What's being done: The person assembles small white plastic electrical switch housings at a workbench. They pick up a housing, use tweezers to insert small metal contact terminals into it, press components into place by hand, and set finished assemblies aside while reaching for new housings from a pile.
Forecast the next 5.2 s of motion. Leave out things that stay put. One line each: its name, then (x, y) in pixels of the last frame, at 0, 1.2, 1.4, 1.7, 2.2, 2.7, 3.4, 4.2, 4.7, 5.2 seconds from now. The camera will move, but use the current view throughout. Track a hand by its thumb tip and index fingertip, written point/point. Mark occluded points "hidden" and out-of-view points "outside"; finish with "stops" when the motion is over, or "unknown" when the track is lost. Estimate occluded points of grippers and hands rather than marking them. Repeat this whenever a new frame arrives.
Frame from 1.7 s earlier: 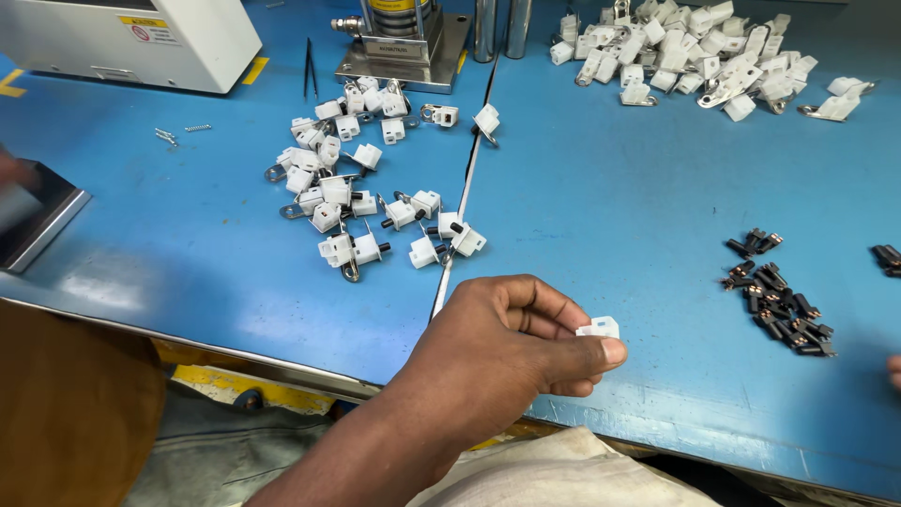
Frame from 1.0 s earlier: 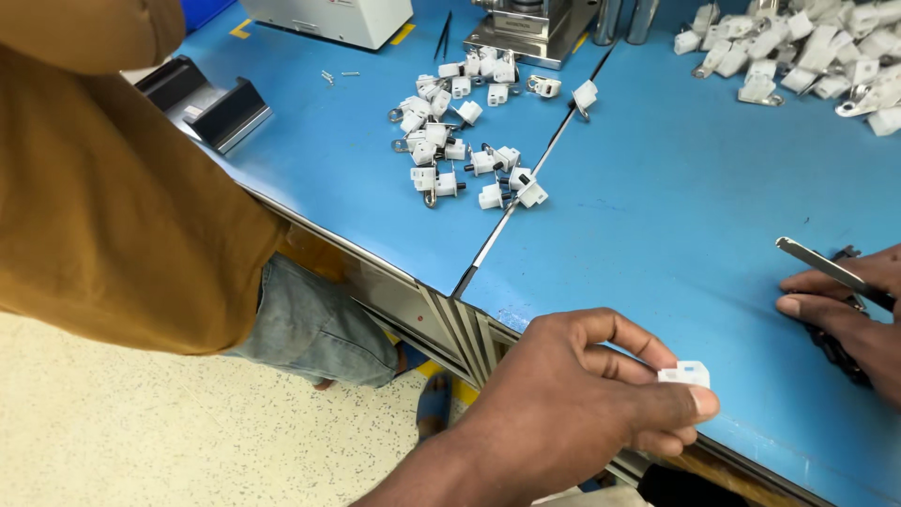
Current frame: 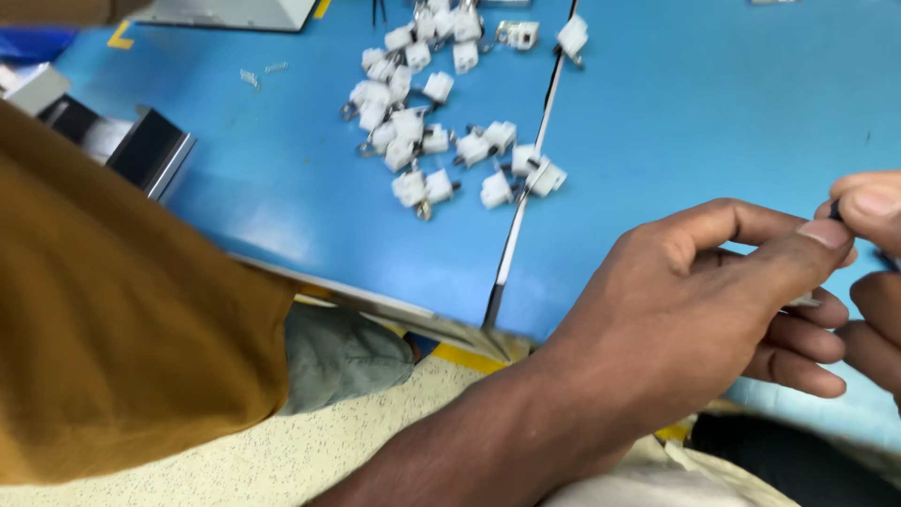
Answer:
white switch housing with metal bracket: (802, 300) (833, 162) (736, 202) (698, 209) (744, 191) (836, 140) (853, 149) (794, 174) (553, 172) (553, 172)
white switch housing with metal bracket: outside outside outside outside outside outside outside outside outside (794, 226)
metal tweezers: hidden hidden hidden (876, 201) outside outside outside outside outside outside
black plunger with copper contacts: (836, 210) outside (828, 179) (786, 206) (802, 212) outside (857, 143) hidden hidden (561, 166)
left hand: (819, 233)/(830, 274) (842, 129)/(856, 203) (819, 201)/(771, 233) (736, 240)/(719, 224) (760, 221)/(751, 210) (856, 188)/(832, 175) (876, 205)/(849, 188) (848, 198)/(785, 214) (622, 172)/(583, 146) (814, 250)/(770, 273)

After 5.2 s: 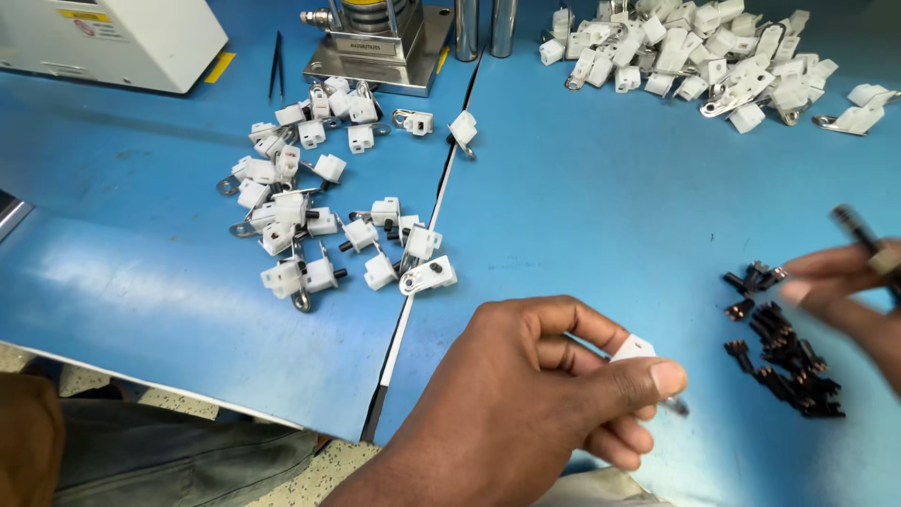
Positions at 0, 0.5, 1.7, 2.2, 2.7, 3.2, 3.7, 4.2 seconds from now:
white switch housing with metal bracket: (635, 353) (682, 358) (679, 277) (709, 295) (724, 282) (457, 252) (466, 241) (466, 241)
white switch housing with metal bracket: (746, 117) (746, 117) (746, 117) (746, 117) (746, 117) (753, 126) (616, 315) (609, 295)
metal tweezers: (876, 251) (834, 234) (813, 226) (900, 239) (780, 270) (784, 115) (792, 282) (879, 160)
black plunger with copper contacts: (770, 277) (754, 256) (696, 256) (708, 285) (541, 265) (444, 253) (448, 234) (448, 234)
left hand: (664, 362)/(636, 373) (718, 378)/(669, 358) (709, 290)/(683, 286) (744, 309)/(699, 302) (774, 315)/(740, 289) (489, 268)/(463, 250) (711, 343)/(674, 356) (701, 326)/(669, 329)
right hand: (773, 295)/(785, 282) (761, 271)/(773, 266) (708, 280)/(733, 276) (848, 123)/(793, 97) (862, 140)/(725, 152) (733, 131)/(778, 131) (745, 304)/(761, 312) (729, 221)/(724, 224)

